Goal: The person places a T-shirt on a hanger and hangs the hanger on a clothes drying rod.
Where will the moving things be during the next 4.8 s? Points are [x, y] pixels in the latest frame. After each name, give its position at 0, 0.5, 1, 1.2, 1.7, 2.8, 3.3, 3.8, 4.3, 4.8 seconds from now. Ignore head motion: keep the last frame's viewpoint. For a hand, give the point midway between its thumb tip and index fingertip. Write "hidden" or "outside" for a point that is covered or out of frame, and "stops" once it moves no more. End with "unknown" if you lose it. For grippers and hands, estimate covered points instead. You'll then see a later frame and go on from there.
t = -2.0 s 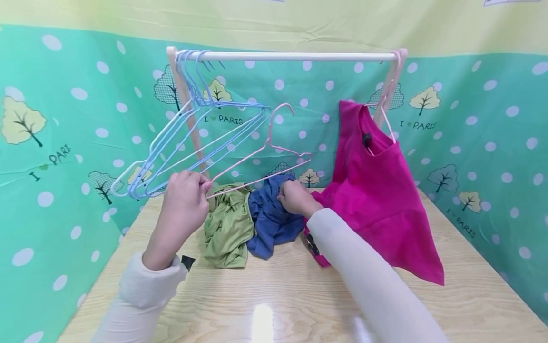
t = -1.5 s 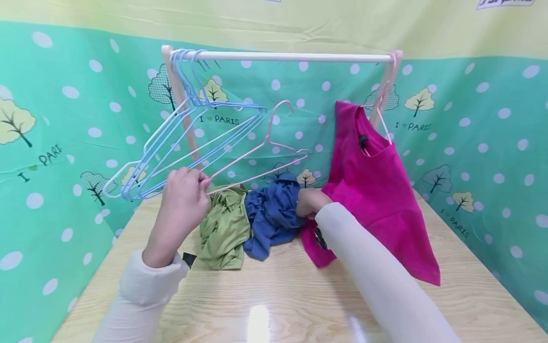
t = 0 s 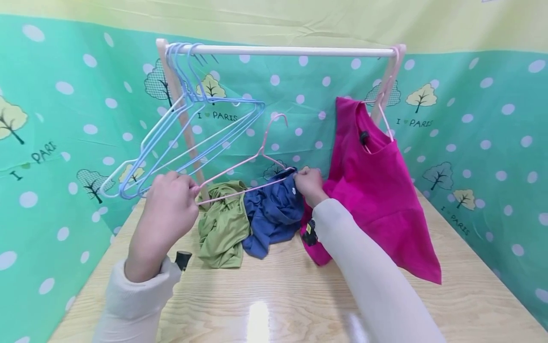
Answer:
pink wire hanger: [259, 160] [261, 157] [253, 150] [253, 150] [257, 152] [267, 149] [270, 149] [278, 153] stops
dark blue T-shirt: [273, 212] [273, 209] [273, 207] [273, 207] [273, 207] [273, 205] [273, 204] [273, 206] [273, 208] [282, 205]
left hand: [190, 193] [196, 193] [190, 191] [188, 192] [190, 190] [199, 190] [201, 188] [211, 191] [223, 179] [275, 201]
right hand: [294, 177] [279, 161] [299, 159] [295, 160] [289, 155] [282, 149] [283, 152] [279, 153] [283, 155] [284, 153]

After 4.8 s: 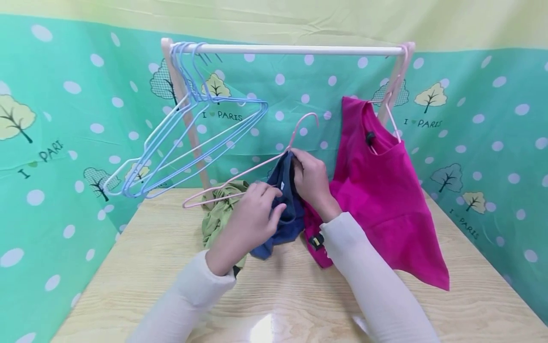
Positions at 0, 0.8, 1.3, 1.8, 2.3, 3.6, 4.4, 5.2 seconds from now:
pink wire hanger: [286, 152] [283, 148] [289, 147] [297, 142] [303, 138] [316, 145] [313, 146] [314, 142]
dark blue T-shirt: [286, 206] [275, 192] [280, 194] [285, 198] [285, 201] [270, 203] [272, 209] [268, 198]
left hand: [278, 202] [293, 215] [284, 217] [280, 212] [267, 204] [232, 186] [237, 206] [238, 167]
right hand: [289, 153] [286, 149] [293, 146] [300, 143] [306, 139] [320, 153] [313, 152] [313, 151]

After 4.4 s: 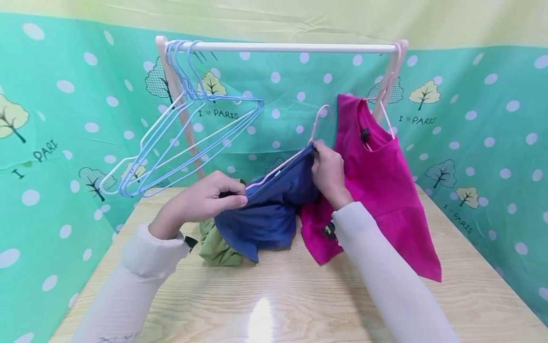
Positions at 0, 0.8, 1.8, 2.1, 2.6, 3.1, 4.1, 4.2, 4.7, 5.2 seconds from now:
pink wire hanger: [309, 144] [310, 139] [311, 141] [306, 143] [308, 141] [300, 145] [278, 147] [277, 147] [270, 144] [265, 142]
dark blue T-shirt: [269, 207] [265, 195] [244, 193] [250, 201] [250, 201] [251, 204] [255, 197] [255, 197] [255, 196] [253, 193]
left hand: [234, 204] [234, 165] [193, 151] [206, 171] [213, 181] [211, 176] [230, 165] [230, 165] [222, 160] [218, 157]
right hand: [309, 150] [309, 149] [311, 150] [308, 150] [308, 149] [301, 149] [282, 154] [281, 153] [292, 153] [302, 150]

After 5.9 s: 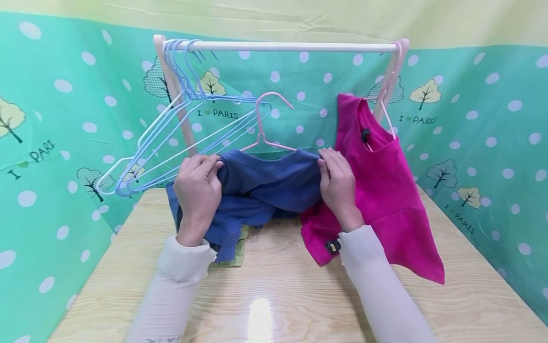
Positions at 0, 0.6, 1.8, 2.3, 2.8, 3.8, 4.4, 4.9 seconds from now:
pink wire hanger: [261, 142] [258, 143] [257, 143] [285, 158] [300, 146] [312, 145] [307, 147] [298, 151]
dark blue T-shirt: [254, 191] [255, 192] [255, 194] [259, 199] [250, 194] [234, 189] [238, 201] [249, 203]
left hand: [215, 156] [212, 156] [212, 159] [234, 166] [205, 166] [140, 159] [169, 183] [211, 180]
right hand: [318, 155] [329, 159] [332, 160] [304, 167] [315, 163] [325, 160] [322, 161] [315, 163]

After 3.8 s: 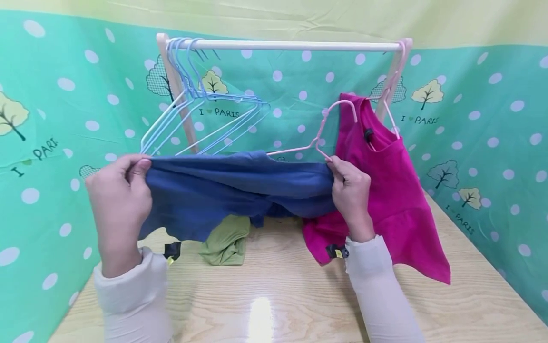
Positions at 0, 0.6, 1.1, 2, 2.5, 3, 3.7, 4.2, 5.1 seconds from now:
pink wire hanger: [314, 145] [309, 147] [300, 151] [286, 160] [288, 158] [284, 162] [297, 168] [296, 168] [286, 158]
dark blue T-shirt: [236, 189] [241, 200] [251, 202] [254, 212] [258, 211] [260, 211] stops
left hand: [143, 158] [171, 182] [214, 179] [211, 194] [233, 186] [238, 185] [246, 187] stops
right hand: [327, 160] [324, 160] [317, 163] [308, 167] [309, 167] [305, 170] [299, 166] [282, 174] [267, 166]

